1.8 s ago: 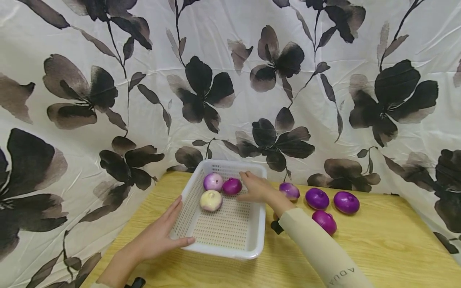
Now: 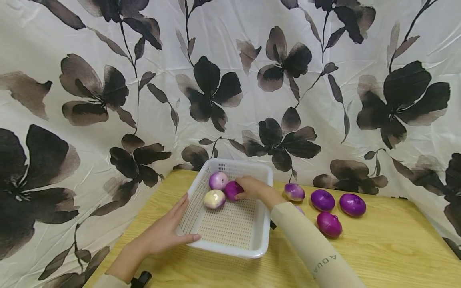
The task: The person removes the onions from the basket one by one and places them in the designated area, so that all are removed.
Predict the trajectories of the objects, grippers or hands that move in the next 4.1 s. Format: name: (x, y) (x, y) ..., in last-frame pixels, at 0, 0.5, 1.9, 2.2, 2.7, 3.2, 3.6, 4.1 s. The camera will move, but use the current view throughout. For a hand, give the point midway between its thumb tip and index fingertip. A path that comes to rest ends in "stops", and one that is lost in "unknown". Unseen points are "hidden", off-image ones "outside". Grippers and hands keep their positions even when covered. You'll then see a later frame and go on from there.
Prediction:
dark magenta onion: (233, 190) (233, 190) (274, 192) (288, 198) (320, 204) (355, 212) (365, 221) (363, 225)
right hand: (229, 191) (228, 191) (264, 190) (278, 196) (310, 202) (343, 208) (353, 217) (352, 222)

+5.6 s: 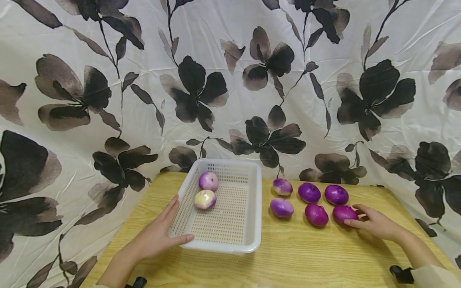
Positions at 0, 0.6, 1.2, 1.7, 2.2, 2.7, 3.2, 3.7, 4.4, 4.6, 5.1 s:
right hand: (341, 212) (349, 207) (332, 200) (310, 199) (286, 196) (264, 192) (247, 188) (228, 183) (206, 169) (202, 173) (198, 188)

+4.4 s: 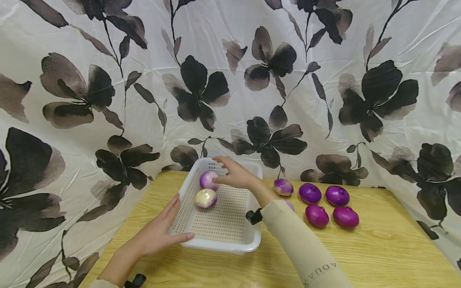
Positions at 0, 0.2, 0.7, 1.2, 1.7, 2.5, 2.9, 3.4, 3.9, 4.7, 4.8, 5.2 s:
pale yellow onion: (206, 198) (206, 198) (206, 198) (205, 198) (205, 198) (204, 183) (209, 183) (233, 188) (256, 191) (276, 200) (277, 203) (283, 215)
right hand: (207, 168) (203, 172) (200, 187) (199, 197) (198, 198) (198, 185) (203, 183) (226, 188) (248, 190) (270, 197) (271, 200) (276, 212)

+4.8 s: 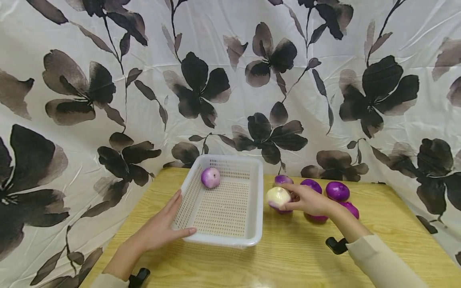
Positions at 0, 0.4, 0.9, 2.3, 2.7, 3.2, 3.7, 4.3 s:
pale yellow onion: (278, 198) (283, 210) (286, 225) (287, 231) stops
right hand: (272, 196) (276, 208) (279, 222) (282, 228) (286, 226) (291, 211) (278, 196) (254, 182)

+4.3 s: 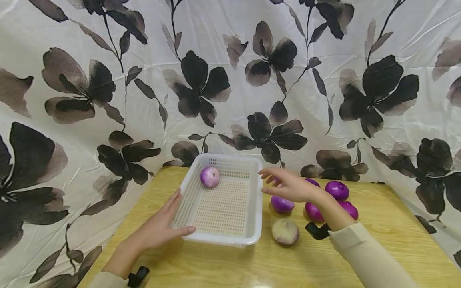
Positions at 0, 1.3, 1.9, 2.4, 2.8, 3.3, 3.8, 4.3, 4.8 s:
light purple and white onion: (210, 177) (210, 177) (210, 177) (208, 177) (207, 180) (204, 172) (217, 172) (235, 176) (252, 182)
right hand: (253, 182) (217, 158) (207, 168) (202, 179) (201, 180) (198, 171) (210, 171) (227, 174) (244, 180)

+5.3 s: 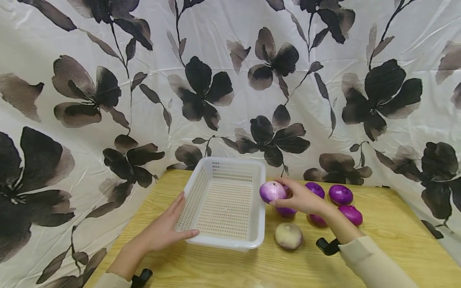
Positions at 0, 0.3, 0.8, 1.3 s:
light purple and white onion: (272, 193) (289, 203) (314, 223) hidden
right hand: (264, 191) (282, 199) (304, 218) unknown

